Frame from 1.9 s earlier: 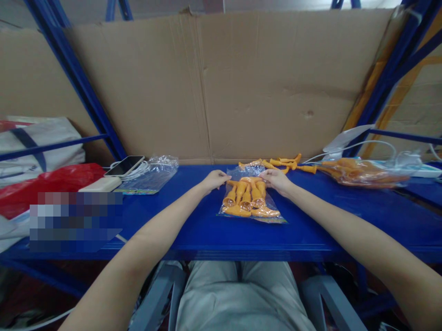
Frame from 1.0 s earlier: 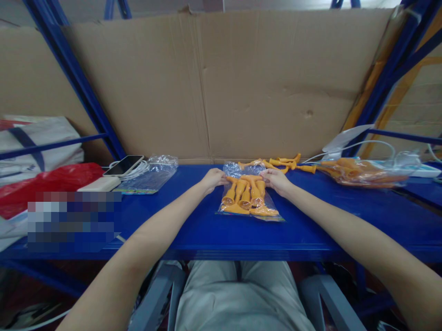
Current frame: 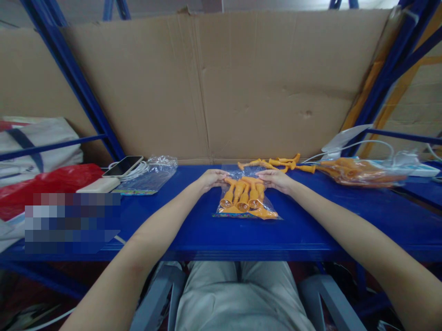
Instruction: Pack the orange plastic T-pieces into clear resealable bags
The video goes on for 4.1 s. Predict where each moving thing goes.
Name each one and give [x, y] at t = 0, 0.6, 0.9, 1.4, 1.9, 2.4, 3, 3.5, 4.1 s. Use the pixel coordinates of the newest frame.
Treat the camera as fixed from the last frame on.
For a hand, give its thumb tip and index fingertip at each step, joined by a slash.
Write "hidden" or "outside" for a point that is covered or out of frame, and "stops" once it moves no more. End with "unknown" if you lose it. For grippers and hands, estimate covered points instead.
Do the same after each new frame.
left hand: [227, 177]/[228, 175] [226, 179]/[228, 174] [226, 180]/[228, 176] [222, 181]/[227, 180] [218, 180]/[225, 184] stops
right hand: [258, 178]/[256, 174] [260, 178]/[258, 174] [261, 180]/[263, 176] [264, 182]/[264, 180] [270, 182]/[267, 186] stops

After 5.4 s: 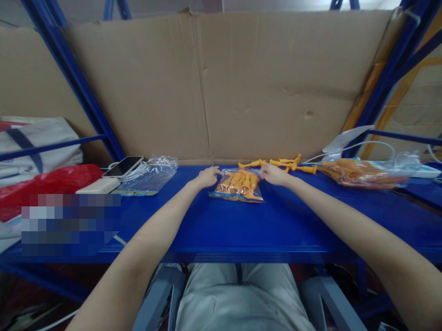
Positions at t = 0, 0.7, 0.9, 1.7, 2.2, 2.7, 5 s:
clear bag filled with orange T-pieces: [238, 185] [239, 185] [239, 184] [240, 187] [244, 186] [245, 188] [358, 164]
left hand: [215, 176]/[223, 175] [233, 171]/[239, 164] [234, 172]/[241, 167] [236, 175]/[238, 177] [239, 175]/[240, 178] [239, 175]/[241, 176] [242, 183]/[251, 170]
right hand: [263, 173]/[261, 178] [251, 170]/[243, 169] [251, 170]/[244, 167] [255, 178]/[254, 182] [249, 166]/[249, 174] unknown

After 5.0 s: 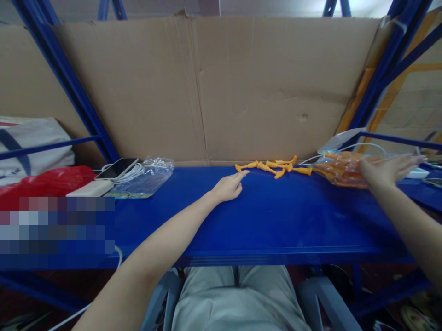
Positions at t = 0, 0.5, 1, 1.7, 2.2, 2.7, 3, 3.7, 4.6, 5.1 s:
clear resealable bag with colorful header: [145, 178] [145, 178] [145, 178] [145, 179] [168, 174] [175, 179] [177, 179] [217, 180] stops
left hand: [239, 184]/[248, 172] [240, 185]/[248, 179] [239, 187]/[246, 186] [186, 175]/[175, 173] [197, 178]/[198, 175] [197, 169]/[194, 166] [200, 177]/[196, 173] [234, 190]/[233, 180] [235, 188]/[236, 180] unknown

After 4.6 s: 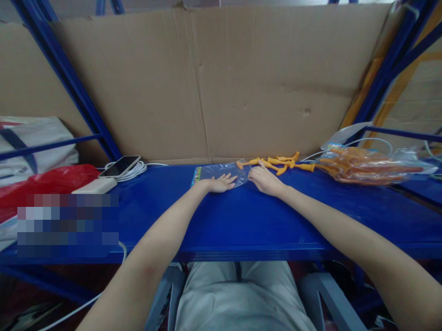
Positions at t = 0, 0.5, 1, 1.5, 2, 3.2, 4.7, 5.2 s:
orange plastic T-piece: [249, 163] [249, 163] [249, 163] [249, 163] [249, 163] [257, 167] [268, 174] [267, 166]
right hand: [250, 178]/[248, 182] [250, 178]/[250, 182] [248, 182]/[242, 182] [246, 180]/[245, 184] [246, 183]/[245, 187] [263, 167]/[256, 167] [278, 176]/[273, 173] [277, 169]/[272, 164]

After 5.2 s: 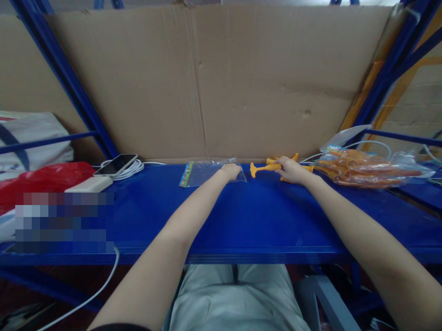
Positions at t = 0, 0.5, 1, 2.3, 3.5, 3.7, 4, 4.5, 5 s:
clear resealable bag with colorful header: [213, 173] [212, 175] [215, 173] [229, 174] [246, 177] [246, 177] [246, 177] [245, 177] [238, 175]
orange plastic T-piece: [266, 167] [264, 169] [262, 165] [243, 177] [233, 179] [232, 180] [232, 181] [229, 184] [226, 183]
left hand: [235, 174]/[239, 174] [245, 179]/[241, 176] [242, 178]/[243, 173] [206, 176]/[201, 172] [220, 175]/[217, 168] [220, 175]/[220, 170] [224, 174]/[225, 173] [227, 174]/[224, 175] [219, 172]/[218, 172]
right hand: [276, 170]/[270, 165] [274, 170]/[268, 165] [271, 169]/[268, 163] [251, 181]/[252, 177] [244, 187]/[239, 178] [244, 189]/[237, 179] [244, 190]/[237, 179] [244, 193]/[236, 183] [247, 184]/[243, 181]

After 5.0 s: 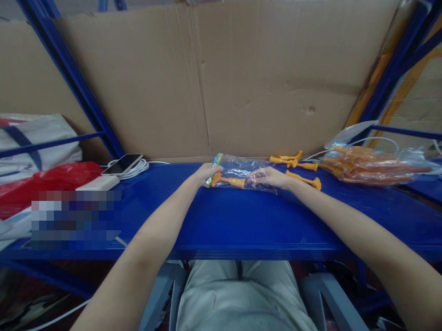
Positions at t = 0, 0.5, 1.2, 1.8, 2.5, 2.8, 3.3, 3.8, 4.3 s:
clear resealable bag with colorful header: [242, 173] [225, 170] [219, 173] [221, 174] [232, 182] [239, 182] [243, 181] stops
orange plastic T-piece: [229, 181] [214, 178] [208, 180] [209, 179] [217, 186] [225, 188] [232, 188] stops
orange plastic T-piece: [303, 179] [303, 179] [279, 175] [273, 165] [250, 176] [242, 180] [244, 178] [238, 176] [237, 174]
left hand: [222, 171]/[222, 170] [204, 171]/[204, 171] [199, 173]/[199, 172] [201, 171]/[199, 172] [214, 174]/[212, 175] [219, 175]/[217, 177] [215, 167]/[218, 161] [219, 174]/[223, 167] [219, 173]/[225, 175]
right hand: [251, 182]/[246, 179] [286, 176]/[293, 175] [272, 178]/[276, 184] [279, 166]/[277, 166] [258, 177]/[254, 176] [251, 182]/[246, 176] [252, 180]/[250, 178] [250, 182]/[248, 173] [252, 179]/[250, 179]

